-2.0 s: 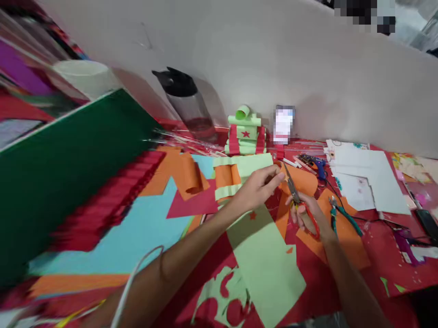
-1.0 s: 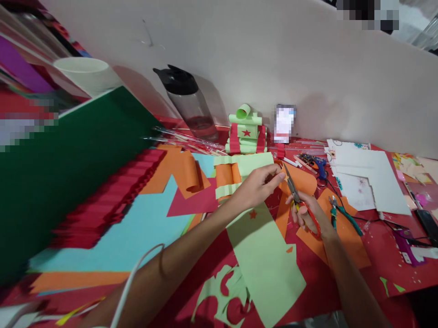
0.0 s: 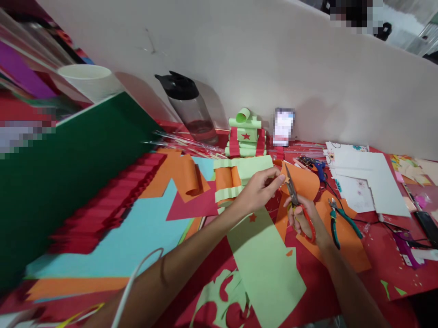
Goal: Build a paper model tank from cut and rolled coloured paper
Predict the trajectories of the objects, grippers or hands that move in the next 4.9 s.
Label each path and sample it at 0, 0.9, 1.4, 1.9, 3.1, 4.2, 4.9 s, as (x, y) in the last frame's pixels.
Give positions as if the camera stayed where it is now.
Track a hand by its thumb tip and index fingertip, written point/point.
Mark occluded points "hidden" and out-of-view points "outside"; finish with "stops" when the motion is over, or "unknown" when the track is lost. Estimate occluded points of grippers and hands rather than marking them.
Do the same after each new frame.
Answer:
red and yellow handled scissors: (296, 200) (295, 200) (296, 200) (296, 200) (306, 207) stops
orange paper sheet with notched edge: (302, 182) (301, 183) (299, 185) (299, 184) (287, 192) (286, 186) (284, 182)
left hand: (288, 175)/(281, 186) (287, 177)/(276, 188) (286, 178)/(274, 189) (288, 182)/(278, 190) (288, 171)/(278, 179) (287, 172)/(279, 171) (286, 170)/(278, 172)
right hand: (292, 204)/(285, 206) (293, 206)/(285, 207) (289, 210)/(285, 208) (290, 207)/(287, 208) (314, 217)/(295, 218) (313, 224)/(300, 218) (311, 224)/(298, 222)

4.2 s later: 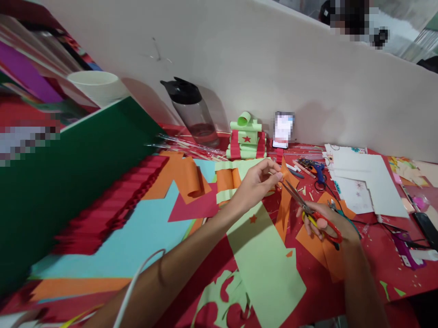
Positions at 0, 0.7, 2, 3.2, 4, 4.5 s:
red and yellow handled scissors: (307, 209) (306, 210) (319, 190) (305, 168) (316, 170) (323, 162)
orange paper sheet with notched edge: (285, 187) (284, 183) (283, 210) (304, 205) (308, 210) (303, 207)
left hand: (287, 174)/(279, 173) (285, 171)/(278, 173) (282, 169)/(288, 184) (284, 182)/(286, 180) (292, 183)/(291, 185) (301, 176)/(298, 171)
right hand: (313, 224)/(300, 219) (310, 224)/(298, 223) (301, 196)/(310, 191) (294, 181)/(299, 175) (303, 185)/(309, 179) (305, 176)/(314, 168)

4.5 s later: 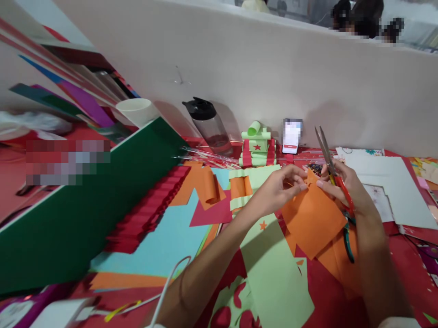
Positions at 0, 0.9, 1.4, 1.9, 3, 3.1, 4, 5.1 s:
red and yellow handled scissors: (332, 169) (323, 176) (331, 167) hidden (322, 192) (322, 192) hidden (314, 191)
orange paper sheet with notched edge: (312, 217) (305, 207) (306, 201) (301, 192) (302, 184) (303, 184) (297, 181) (295, 179)
left hand: (309, 185)/(306, 179) (303, 182)/(300, 190) (301, 180)/(296, 185) (296, 174)/(289, 178) (298, 173)/(291, 177) (298, 174)/(291, 177) (294, 175)/(289, 181) (294, 173)/(290, 181)

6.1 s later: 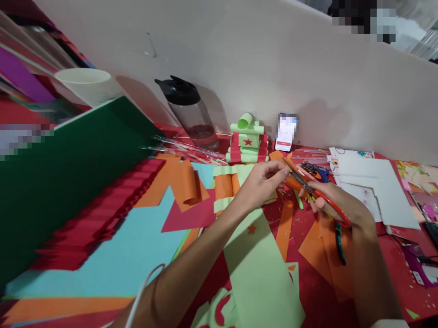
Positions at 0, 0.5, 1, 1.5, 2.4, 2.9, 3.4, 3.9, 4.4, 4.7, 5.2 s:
right hand: (317, 201)/(302, 200) (309, 202)/(302, 199) (303, 200)/(302, 199) (304, 200)/(302, 200) (305, 201)/(303, 201) (304, 200)/(301, 201) (313, 204)/(300, 200) (312, 202)/(300, 199) (302, 199)/(301, 200) (300, 198)/(301, 200) (318, 201)/(300, 198)

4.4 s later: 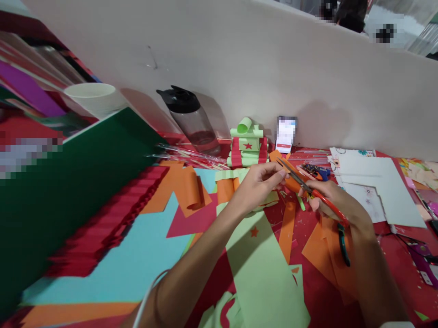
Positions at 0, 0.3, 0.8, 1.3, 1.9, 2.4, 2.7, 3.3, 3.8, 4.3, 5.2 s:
orange paper sheet with notched edge: (290, 177) (290, 177) (292, 176) (303, 174) (303, 172) (302, 171) (302, 171) (299, 170) (300, 170) (299, 169) (293, 184)
left hand: (293, 173)/(285, 181) (292, 173)/(285, 182) (292, 174)/(286, 183) (293, 172)/(286, 185) (291, 172)/(283, 186) (289, 171)/(286, 187) (289, 170)/(288, 186) (288, 170)/(288, 185) (288, 170)/(289, 184) (288, 170)/(288, 184) (283, 169)/(280, 187)
right hand: (302, 200)/(302, 201) (300, 200)/(302, 202) (317, 202)/(301, 200) unknown

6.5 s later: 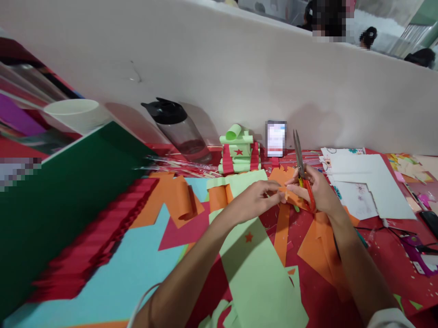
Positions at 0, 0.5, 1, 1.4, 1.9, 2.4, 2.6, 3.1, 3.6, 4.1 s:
red and yellow handled scissors: (302, 174) (300, 173) (311, 166) (308, 167) (305, 169) (302, 170) (292, 175) (282, 186) stops
small orange paper cutout: hidden hidden (288, 180) (281, 178) (280, 182) (278, 181) (270, 169) (262, 163) (266, 166) (266, 166)
left hand: (288, 194)/(284, 206) (290, 195)/(285, 207) (290, 183)/(286, 192) (285, 178)/(282, 185) (283, 181)/(280, 186) (281, 181)/(277, 185) (270, 168)/(266, 175) (264, 162)/(260, 170) (268, 167)/(262, 173) (267, 166)/(262, 173)
right hand: (286, 189)/(294, 179) (285, 193)/(293, 181) (287, 181)/(300, 170) (286, 182)/(299, 172) (286, 184)/(295, 174) (285, 184)/(292, 174) (284, 189)/(285, 182) (271, 200)/(277, 195) (275, 194)/(277, 194) (274, 194)/(278, 194)

